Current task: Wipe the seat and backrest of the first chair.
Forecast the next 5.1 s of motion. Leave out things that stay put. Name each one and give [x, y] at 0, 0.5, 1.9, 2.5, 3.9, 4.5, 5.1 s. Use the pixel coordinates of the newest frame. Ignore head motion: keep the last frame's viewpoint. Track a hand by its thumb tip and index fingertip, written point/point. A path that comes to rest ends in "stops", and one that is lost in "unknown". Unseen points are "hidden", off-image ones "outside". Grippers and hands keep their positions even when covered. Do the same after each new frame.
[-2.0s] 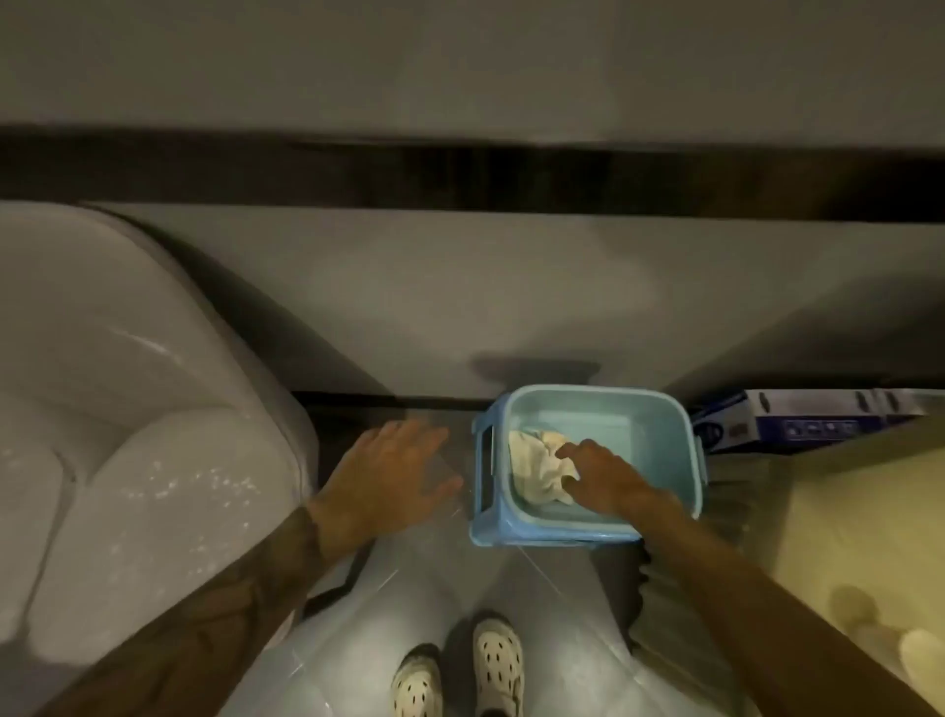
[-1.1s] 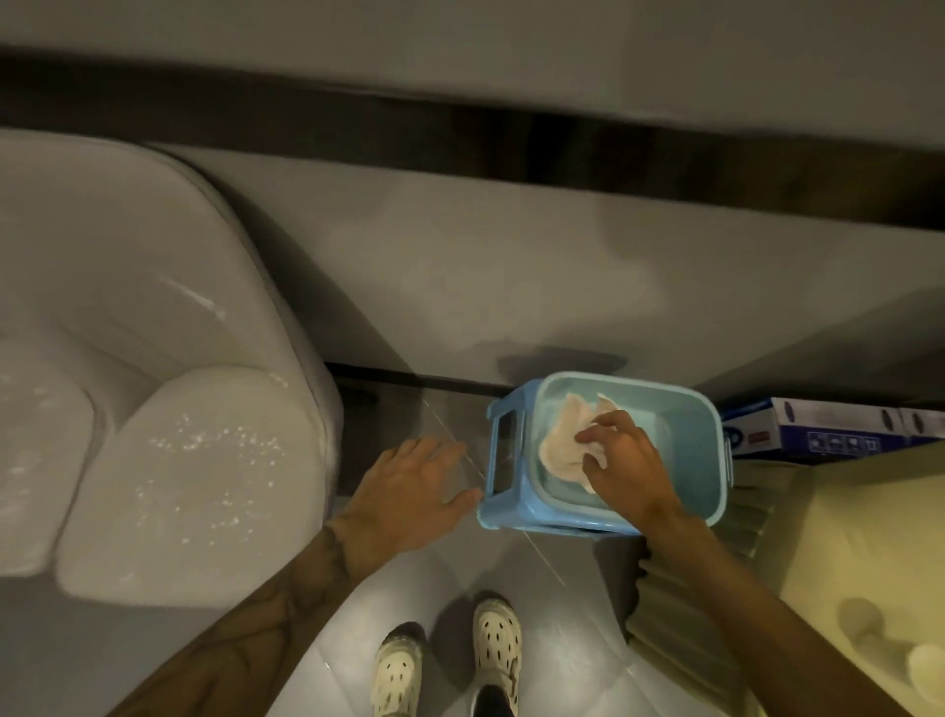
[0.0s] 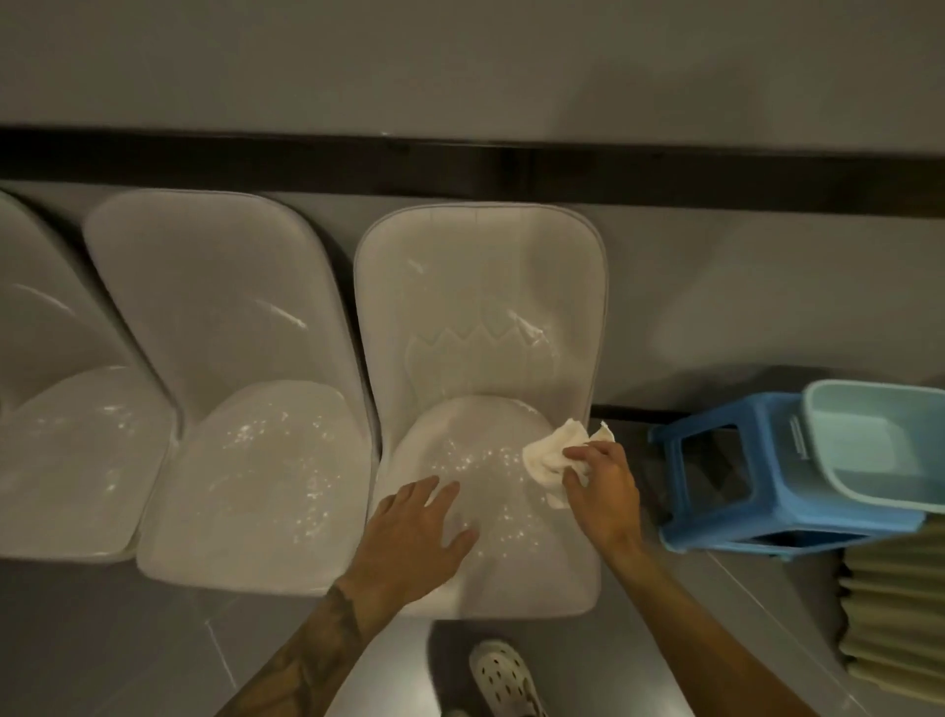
white rag: [565, 460] [530, 471] [511, 477] [534, 464] [536, 461] [521, 478] [553, 474]
left hand: [475, 521]/[454, 471] [428, 522]/[423, 485] [416, 475]/[414, 465] [415, 475]/[415, 466] [402, 473]/[398, 454] stops
right hand: [567, 472]/[564, 458] [527, 495]/[532, 480] [495, 472]/[502, 452] [522, 452]/[532, 449] [521, 443]/[532, 444] [505, 464]/[517, 464] [540, 455]/[551, 459]

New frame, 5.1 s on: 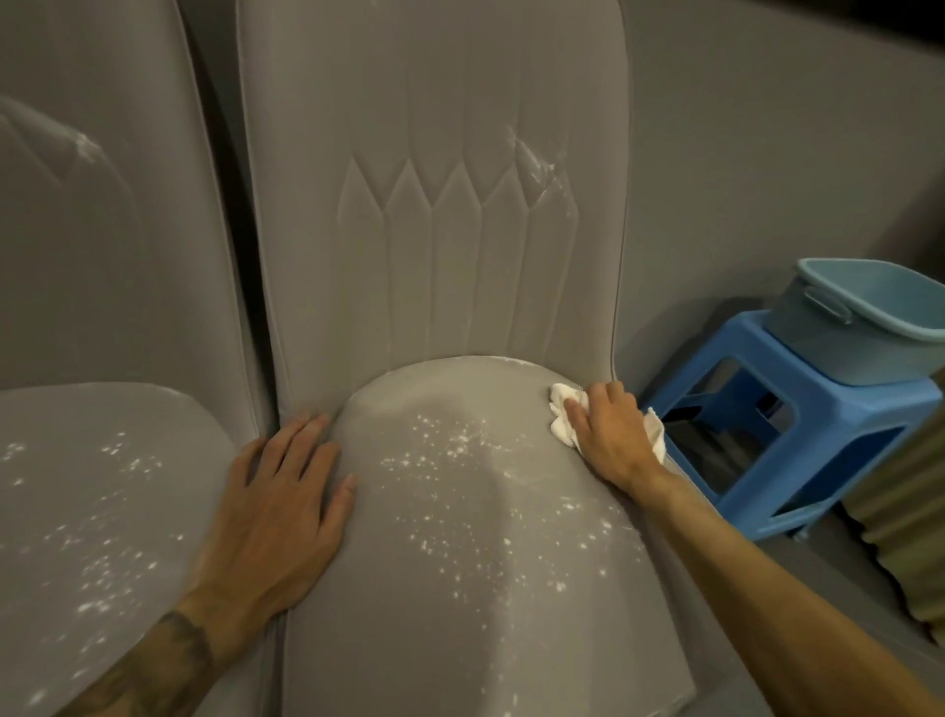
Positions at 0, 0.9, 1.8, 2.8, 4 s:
white rag: [602, 421] [515, 430] [485, 444] [536, 420] [470, 407]
right hand: [572, 400]/[584, 411] [479, 416]/[493, 421] [453, 429]/[467, 431] [506, 402]/[520, 407] [438, 389]/[455, 393]

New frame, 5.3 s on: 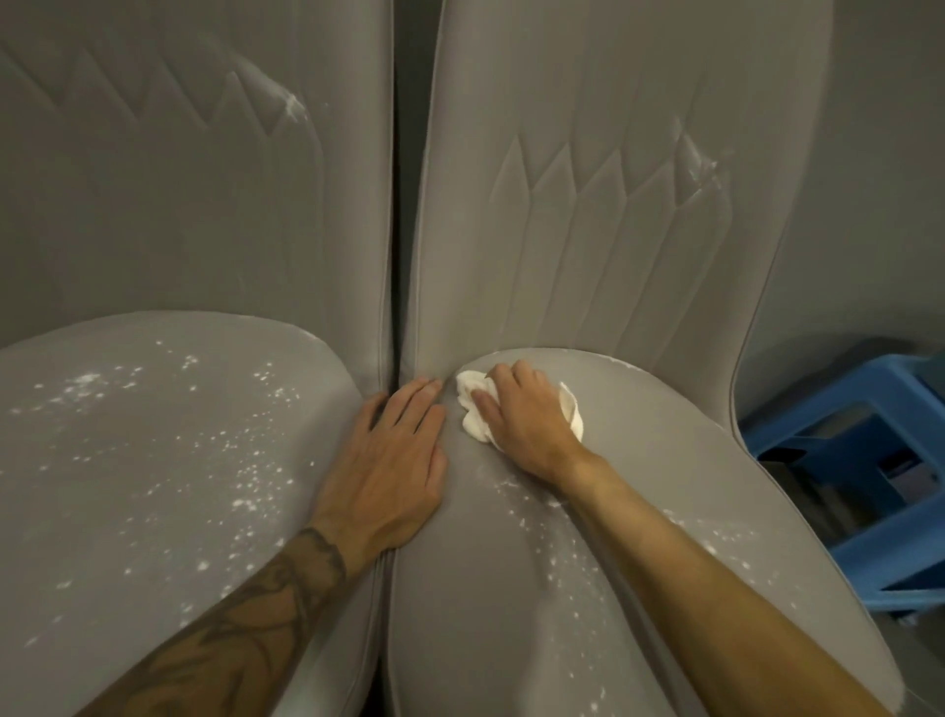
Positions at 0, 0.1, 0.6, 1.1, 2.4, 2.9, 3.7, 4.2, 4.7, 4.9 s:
white rag: [514, 408] [504, 442] [489, 468] [547, 474] [586, 480] [635, 478] [641, 481] [711, 479] [737, 490] [747, 530]
left hand: [434, 443]/[436, 415] [434, 441]/[436, 417] [399, 461]/[410, 435] [389, 489]/[396, 460] [411, 475]/[396, 471] [413, 475]/[403, 469] [421, 480]/[403, 470] stops
right hand: [478, 389]/[495, 391] [464, 425]/[481, 427] [450, 450]/[470, 451] [515, 440]/[535, 440] [554, 448]/[569, 449] [611, 449]/[624, 448] [609, 456]/[618, 454] [680, 446]/[687, 447] [703, 460]/[712, 466] [713, 503]/[715, 501]

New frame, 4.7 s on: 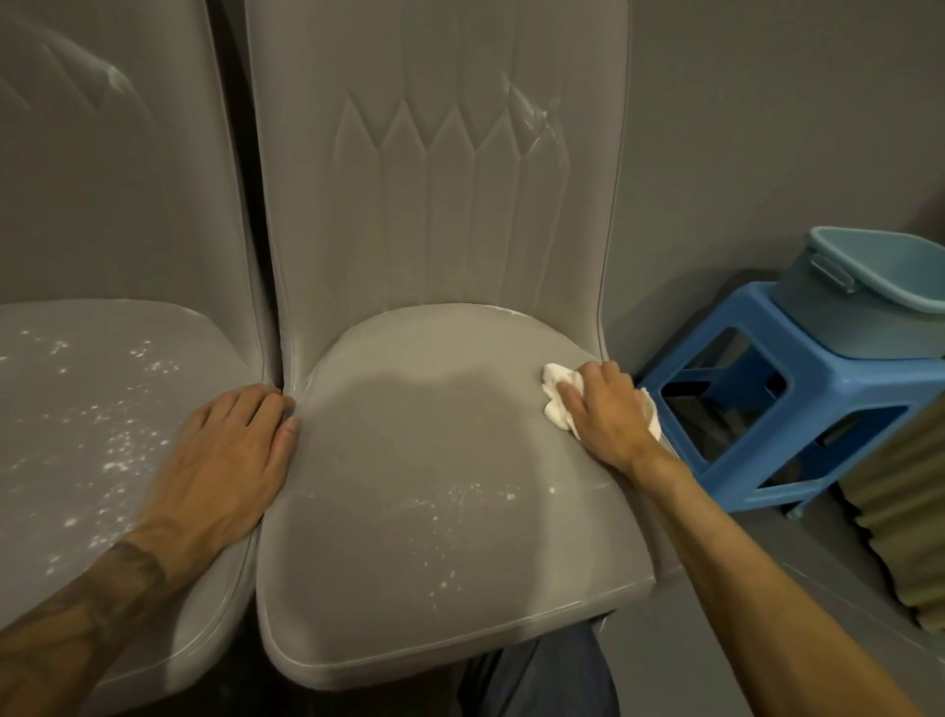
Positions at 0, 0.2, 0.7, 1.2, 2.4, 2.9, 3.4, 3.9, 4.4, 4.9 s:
white rag: [596, 404] [599, 434] [631, 420] [633, 414] [577, 443] [511, 441] [422, 467] [365, 473] [357, 448] [367, 442]
left hand: [293, 422]/[282, 421] [292, 422]/[283, 422] [293, 420]/[284, 422] [292, 420]/[281, 425] [288, 421]/[282, 425] [285, 420]/[282, 425] [280, 417]/[281, 423] [265, 423]/[279, 412] [261, 431]/[276, 409] [257, 410]/[266, 415]
right hand: [565, 381]/[578, 387] [568, 415]/[577, 416] [600, 398]/[608, 406] [602, 390]/[614, 402] [549, 413]/[562, 422] [472, 420]/[490, 421] [376, 455]/[397, 448] [316, 463]/[345, 458] [309, 436]/[333, 431] [321, 429]/[348, 427]

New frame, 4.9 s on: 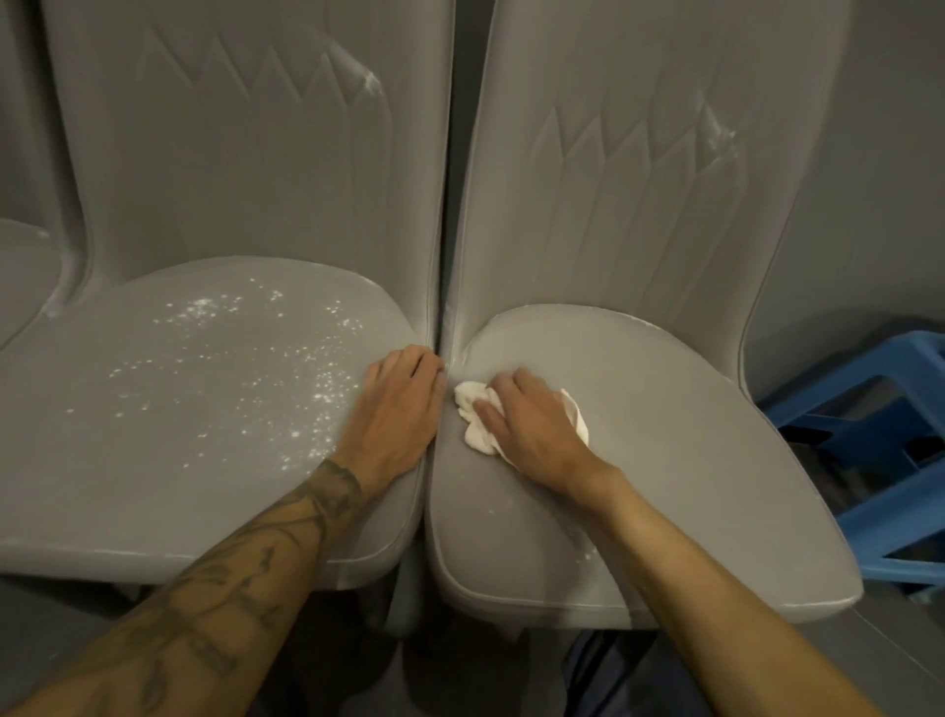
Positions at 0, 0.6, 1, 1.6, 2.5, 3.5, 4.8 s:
white rag: [517, 420] [491, 477] [487, 520] [555, 531] [603, 546] [804, 543] [796, 445]
left hand: [435, 374]/[435, 380] [411, 407]/[412, 397] [411, 410]/[409, 400] [413, 409]/[412, 395] [417, 412]/[414, 397] [427, 411]/[414, 397] [416, 409]/[406, 396]
right hand: [482, 400]/[500, 404] [444, 457]/[463, 458] [437, 501]/[455, 496] [516, 501]/[532, 507] [567, 510]/[581, 523] [780, 502]/[783, 515] [765, 413]/[778, 426]

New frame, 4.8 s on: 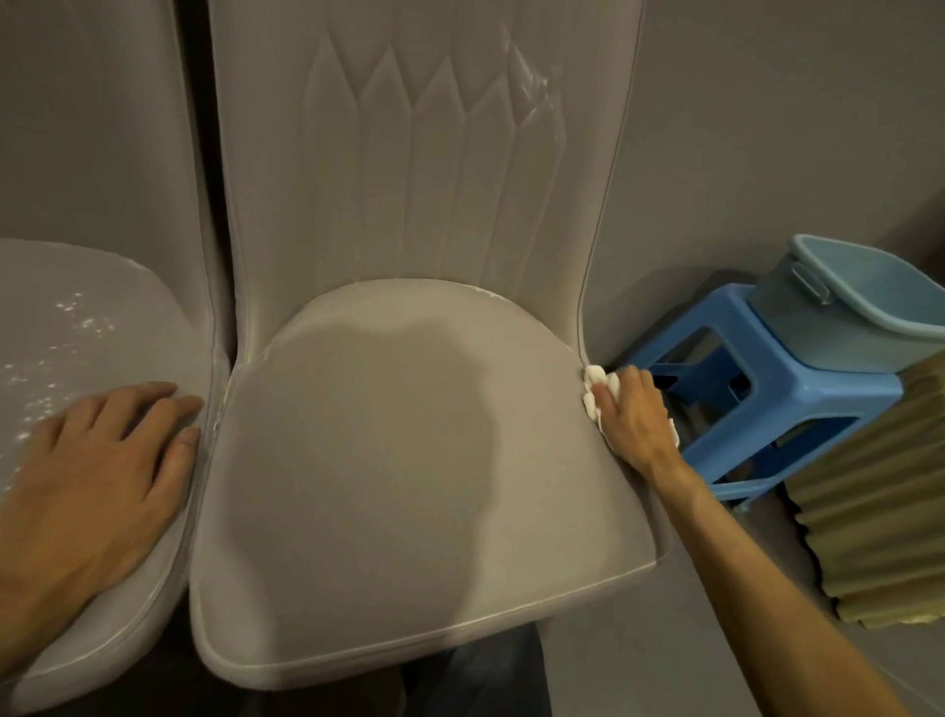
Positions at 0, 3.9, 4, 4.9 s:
white rag: [626, 408] hidden [587, 618] [469, 652]

